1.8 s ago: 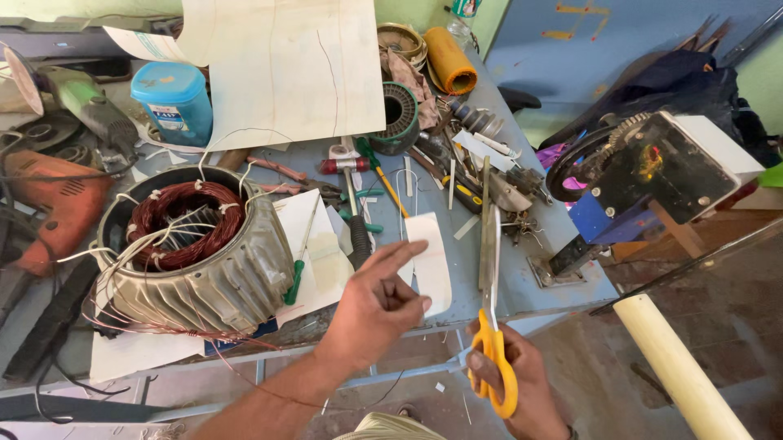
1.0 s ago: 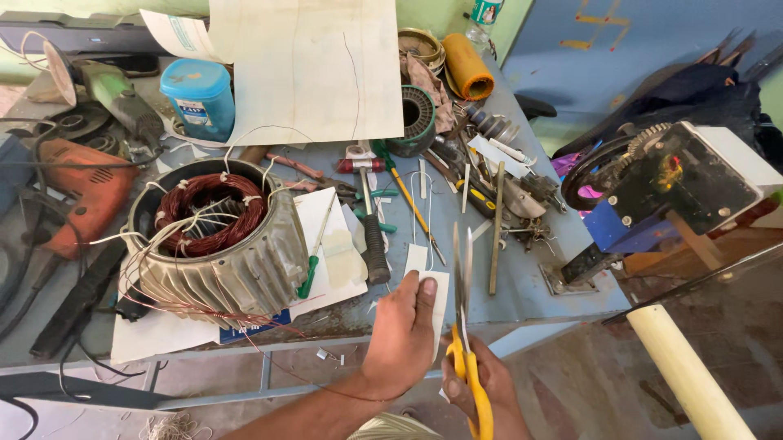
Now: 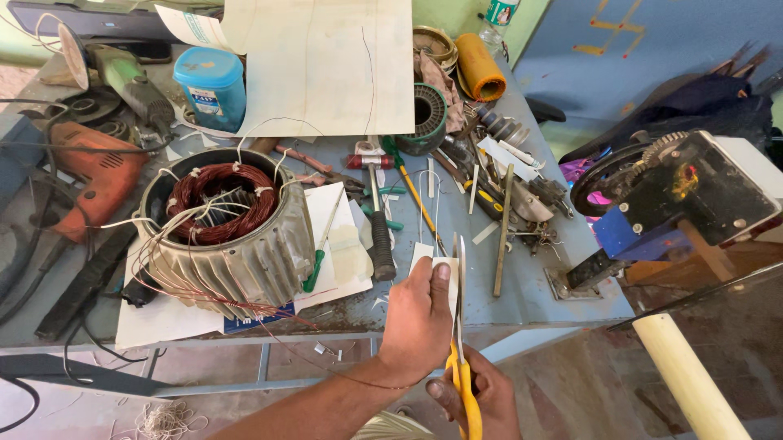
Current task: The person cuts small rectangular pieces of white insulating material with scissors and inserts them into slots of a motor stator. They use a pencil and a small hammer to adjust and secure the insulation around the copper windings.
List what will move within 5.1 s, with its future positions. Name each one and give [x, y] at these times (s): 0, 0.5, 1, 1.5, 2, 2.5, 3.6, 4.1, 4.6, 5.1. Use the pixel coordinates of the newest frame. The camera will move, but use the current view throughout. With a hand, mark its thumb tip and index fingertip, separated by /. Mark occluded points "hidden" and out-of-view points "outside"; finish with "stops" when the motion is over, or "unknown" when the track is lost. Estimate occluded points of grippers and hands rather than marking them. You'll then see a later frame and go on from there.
yellow-handled scissors: [460, 342] [463, 343] [463, 334] [468, 336] [448, 346] [445, 346] [445, 263] stops
white insulation strip with curved end: [448, 284] [446, 292] [450, 300] [447, 308] [435, 322] [416, 326] hidden [379, 309] [399, 332] [393, 347]
white insulation strip: [448, 284] [441, 293] [445, 299] [443, 306] [423, 327] [406, 330] hidden [325, 267] stops
white insulation strip: [422, 253] [422, 253] [422, 253] [422, 253] [422, 253] [422, 253] [422, 253] [412, 266] [401, 327] [396, 343]
left hand: [444, 266]/[436, 289] [446, 272]/[431, 290] [452, 281]/[436, 297] [454, 285]/[434, 298] [445, 298]/[427, 309] [434, 303]/[415, 309] [341, 256]/[355, 225] [379, 290]/[379, 293] [398, 318]/[390, 322] [394, 337]/[386, 347]
right hand: [430, 386]/[440, 345] [449, 394]/[454, 344] [465, 399]/[449, 350] [460, 404]/[456, 353] [465, 409]/[441, 357] [445, 406]/[445, 360] [402, 284]/[424, 277] [417, 283]/[422, 288] [423, 324]/[412, 315] [402, 320]/[402, 304]

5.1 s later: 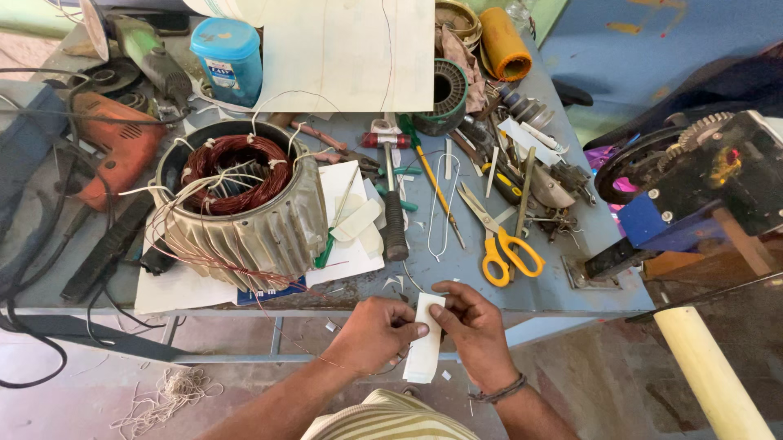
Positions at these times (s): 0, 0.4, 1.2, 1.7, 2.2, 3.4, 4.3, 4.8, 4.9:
yellow-handled scissors: [498, 236] [498, 236] [498, 236] [498, 236] [469, 242] [409, 313] stops
white insulation strip with curved end: [423, 340] [428, 337] [424, 331] [418, 329] [410, 298] [399, 240] [408, 242] stops
white insulation strip: [426, 335] [429, 336] [418, 325] [404, 319] [392, 290] [373, 240] [378, 246] stops
left hand: [425, 329]/[415, 339] [429, 325]/[421, 336] [417, 347]/[425, 325] [406, 355]/[423, 312] [404, 326]/[407, 280] [415, 265]/[388, 230] [423, 268]/[398, 232] stops
right hand: [434, 310]/[433, 292] [433, 307]/[431, 291] [430, 303]/[429, 287] [430, 299]/[425, 284] [474, 281]/[483, 254] [399, 347]/[407, 324] [407, 342]/[413, 328] [405, 344]/[413, 321] [403, 345]/[413, 319]

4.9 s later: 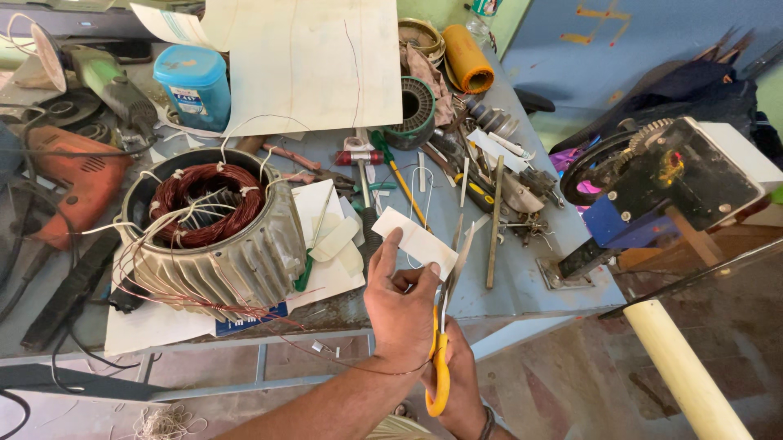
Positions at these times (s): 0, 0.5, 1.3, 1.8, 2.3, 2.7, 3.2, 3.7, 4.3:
yellow-handled scissors: [440, 318] [442, 318] [441, 319] [450, 330] [458, 342] [490, 308] [461, 308] [442, 335] [445, 338]
white insulation strip with curved end: [415, 242] [416, 243] [415, 243] [424, 241] [433, 247] [440, 299] [424, 300] [427, 284] [431, 275]
white insulation strip: [415, 242] [416, 243] [415, 243] [424, 241] [433, 247] [440, 299] [424, 300] [427, 284] [431, 275]
left hand: [433, 269]/[401, 233] [434, 271]/[403, 233] [432, 271]/[402, 233] [433, 272]/[414, 228] [432, 282]/[431, 230] [429, 330]/[440, 279] [422, 282]/[423, 295] [425, 264]/[424, 277] [430, 258]/[423, 272]
right hand: [413, 358]/[421, 328] [415, 361]/[420, 321] [414, 358]/[420, 325] [422, 365]/[431, 334] [437, 388]/[444, 356] [458, 344]/[464, 319] [425, 350]/[431, 323] [428, 377]/[425, 352] [433, 385]/[427, 349]

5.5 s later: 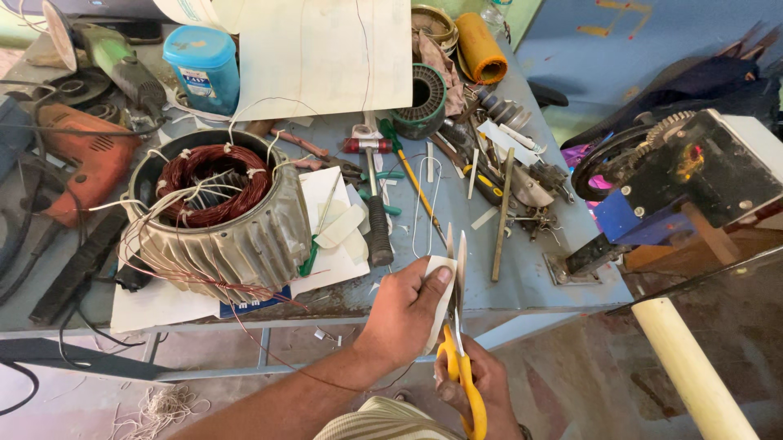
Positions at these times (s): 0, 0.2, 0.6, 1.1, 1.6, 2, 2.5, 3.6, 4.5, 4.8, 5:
yellow-handled scissors: [456, 336] [458, 337] [460, 335] [461, 337] [465, 344] [464, 349] [466, 353] [467, 356] [528, 305] [499, 318] [500, 313]
white insulation strip with curved end: [440, 297] [447, 306] [446, 305] [444, 316] [436, 320] [431, 324] [430, 329] [424, 336] [450, 311] [456, 305] [456, 295]
white insulation strip: [440, 297] [447, 306] [446, 305] [444, 316] [436, 320] [431, 324] [430, 329] [424, 336] [450, 311] [456, 305] [456, 295]
left hand: [446, 272]/[435, 292] [451, 278]/[454, 292] [452, 279]/[433, 301] [455, 287]/[444, 308] [452, 294]/[425, 308] [451, 300]/[425, 312] [453, 305]/[433, 320] [451, 315]/[422, 323] [436, 306]/[438, 309] [455, 281]/[451, 290] [454, 282]/[438, 247]
right hand: [442, 394]/[438, 340] [455, 393]/[433, 339] [449, 393]/[438, 340] [465, 409]/[439, 346] [462, 413]/[449, 355] [455, 417]/[450, 361] [477, 421]/[446, 361] [483, 421]/[454, 372] [486, 333]/[499, 304] [461, 347]/[472, 323] [465, 338]/[473, 314]

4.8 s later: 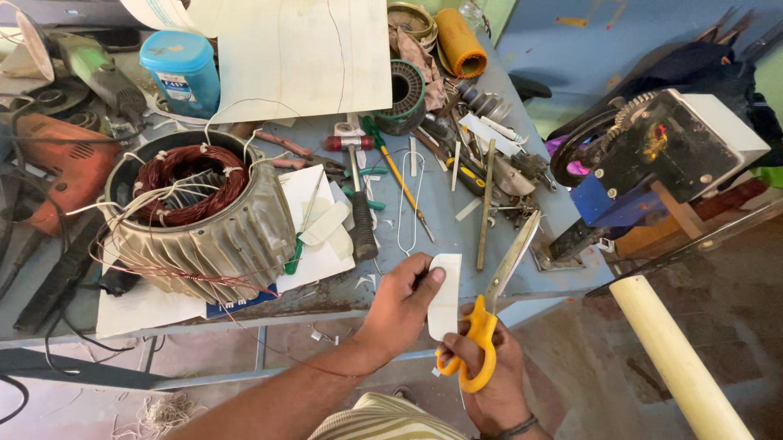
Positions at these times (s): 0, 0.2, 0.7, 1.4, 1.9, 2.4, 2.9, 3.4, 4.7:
yellow-handled scissors: [487, 308] [490, 302] [496, 300] [494, 299] [493, 299] [486, 303] [449, 335] stops
white insulation strip with curved end: [444, 297] [444, 287] [444, 282] [449, 285] [449, 286] [439, 271] [416, 235] stops
white insulation strip: [444, 297] [443, 287] [444, 282] [449, 286] [448, 287] [439, 271] [416, 236] stops
left hand: [442, 273]/[439, 282] [440, 274]/[423, 240] [444, 308]/[443, 248] [445, 311]/[455, 257] [446, 313]/[456, 259] [439, 296]/[443, 239] [418, 259]/[414, 201] stops
right hand: [451, 338]/[461, 314] [454, 329]/[461, 306] [456, 326]/[469, 298] [453, 330]/[466, 302] [451, 331]/[464, 304] [457, 340]/[460, 314] [455, 403]/[438, 367] [472, 408]/[434, 365] [457, 389]/[433, 363]

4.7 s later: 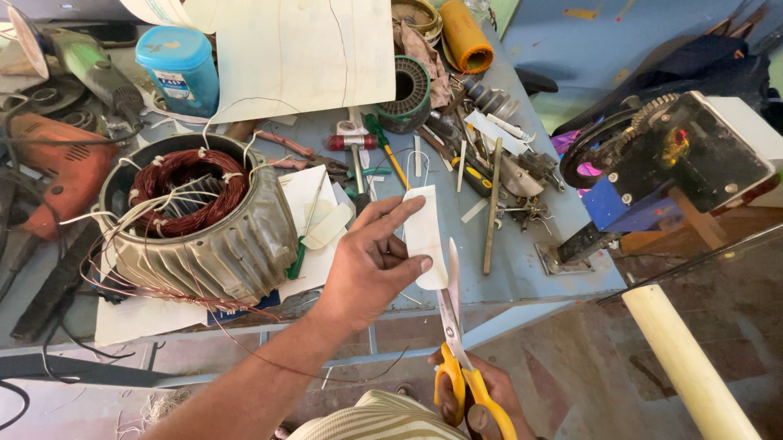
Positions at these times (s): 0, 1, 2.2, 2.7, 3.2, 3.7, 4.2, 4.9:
yellow-handled scissors: [454, 340] [461, 333] [468, 306] [465, 203] [465, 203] [465, 203] [465, 203] hidden
white insulation strip with curved end: [425, 238] [429, 253] [428, 295] [371, 323] [427, 222] [359, 189] [260, 141] [232, 171]
white insulation strip: [425, 238] [430, 245] [424, 290] [336, 293] [329, 248] [314, 204] stops
left hand: [428, 264]/[423, 202] [430, 279]/[428, 218] [424, 316]/[432, 262] [364, 309]/[366, 295] [371, 260]/[358, 231] [364, 330]/[365, 314] [166, 234]/[153, 225] [203, 209]/[180, 179]
right hand: [462, 387]/[436, 360] [453, 386]/[442, 344] [442, 347]/[453, 306] [421, 278]/[420, 269] [441, 230]/[454, 209] [383, 323]/[382, 299] [293, 137]/[275, 126] [245, 159]/[230, 154]

